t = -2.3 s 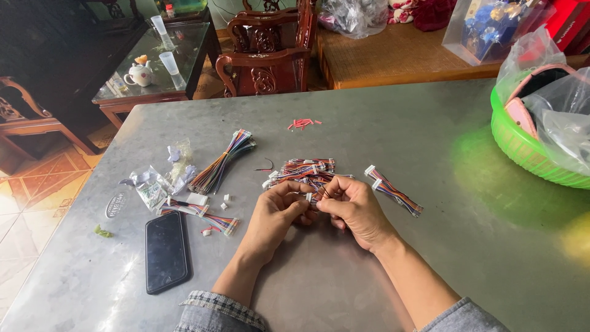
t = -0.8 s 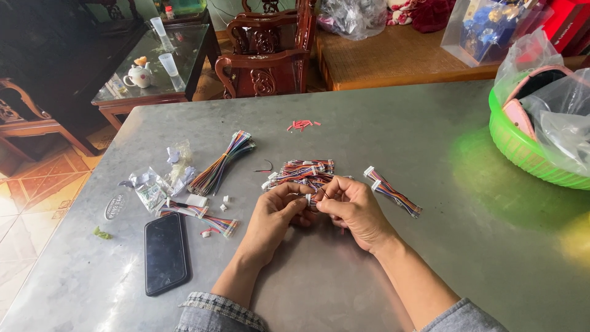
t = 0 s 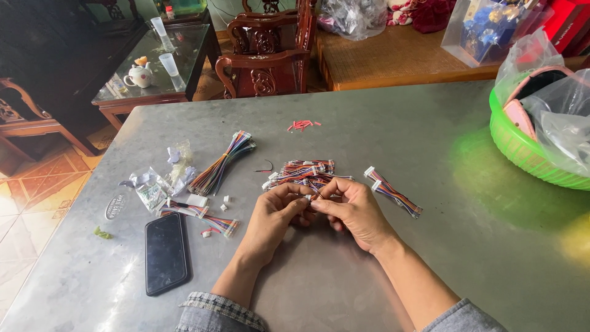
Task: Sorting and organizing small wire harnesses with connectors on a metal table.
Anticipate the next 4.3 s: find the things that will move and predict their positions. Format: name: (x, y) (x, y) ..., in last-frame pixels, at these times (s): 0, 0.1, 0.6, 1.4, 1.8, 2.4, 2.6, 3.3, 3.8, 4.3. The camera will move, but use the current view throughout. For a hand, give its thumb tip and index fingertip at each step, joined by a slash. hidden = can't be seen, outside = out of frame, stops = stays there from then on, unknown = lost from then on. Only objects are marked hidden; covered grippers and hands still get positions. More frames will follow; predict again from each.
multicolored wire harness with white connectors: (311, 198) (310, 198) (312, 199) (312, 201) (313, 202) (313, 203) (312, 203) (374, 182) (382, 195) (394, 212)
multicolored wire harness with white connectors: hidden hidden hidden hidden hidden hidden hidden hidden (337, 183) (335, 168)
left hand: (306, 201)/(313, 193) (306, 200)/(311, 192) (308, 196)/(311, 196) (306, 200)/(313, 194) (306, 201)/(314, 193) (307, 202)/(315, 193) (307, 201)/(316, 193) (273, 178)/(279, 186) (297, 190)/(287, 213) (295, 200)/(292, 215)
right hand: (312, 205)/(321, 204) (310, 203)/(318, 201) (313, 204)/(321, 201) (314, 206)/(323, 203) (314, 205)/(323, 204) (317, 208)/(324, 207) (316, 207)/(323, 205) (363, 178)/(367, 176) (346, 179)/(354, 183) (336, 188)/(336, 182)

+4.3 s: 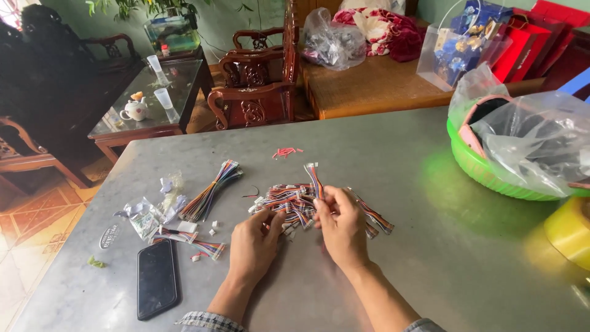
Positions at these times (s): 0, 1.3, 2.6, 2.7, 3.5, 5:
multicolored wire harness with white connectors: (317, 184) (297, 210) (319, 206) (309, 204) (303, 201) (296, 205)
left hand: (282, 214)/(279, 229) (288, 224)/(292, 226) (297, 230)/(292, 225) (294, 227)/(289, 223) (293, 209)/(293, 205) (286, 209)/(291, 202)
right hand: (319, 202)/(319, 196) (290, 212)/(295, 216) (310, 198)/(312, 200) (307, 203)/(309, 207) (306, 207)/(307, 204) (289, 215)/(295, 216)

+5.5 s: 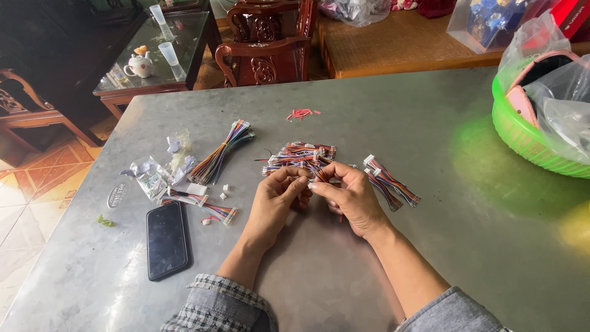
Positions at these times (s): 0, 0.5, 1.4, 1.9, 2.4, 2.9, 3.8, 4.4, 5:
left hand: (304, 178)/(310, 175) (307, 189)/(312, 172) (306, 177)/(310, 178) (307, 189)/(310, 172) (307, 190)/(312, 174) (307, 182)/(311, 175) (307, 189)/(311, 173) (305, 190)/(310, 177) (310, 179)/(313, 180)

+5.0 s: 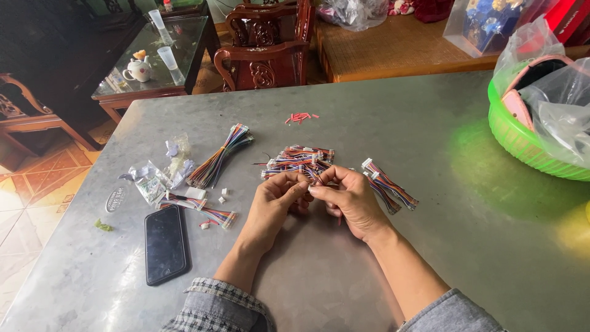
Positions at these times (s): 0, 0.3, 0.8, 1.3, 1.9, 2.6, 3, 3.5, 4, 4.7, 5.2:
left hand: (309, 182)/(311, 183) (306, 192)/(312, 178) (305, 195)/(311, 177) (306, 184)/(311, 180) (303, 189)/(309, 177) (303, 189)/(307, 180) (307, 183)/(309, 182) (306, 189)/(310, 180) (305, 190)/(310, 180) (305, 189)/(310, 181) (307, 185)/(310, 184)

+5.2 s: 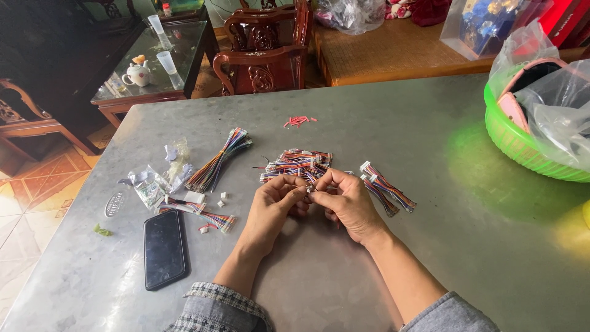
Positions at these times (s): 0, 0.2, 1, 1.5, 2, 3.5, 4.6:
left hand: (305, 188)/(308, 187) (305, 187)/(308, 187) (301, 191)/(309, 183) (302, 191)/(310, 183) (301, 191)/(310, 183) (305, 186)/(309, 175) (283, 175)/(287, 178)
right hand: (312, 196)/(318, 194) (310, 198)/(318, 195) (311, 199)/(320, 197) (311, 198)/(319, 196) (311, 197)/(317, 195) (318, 186)/(326, 185) (345, 182)/(340, 172)

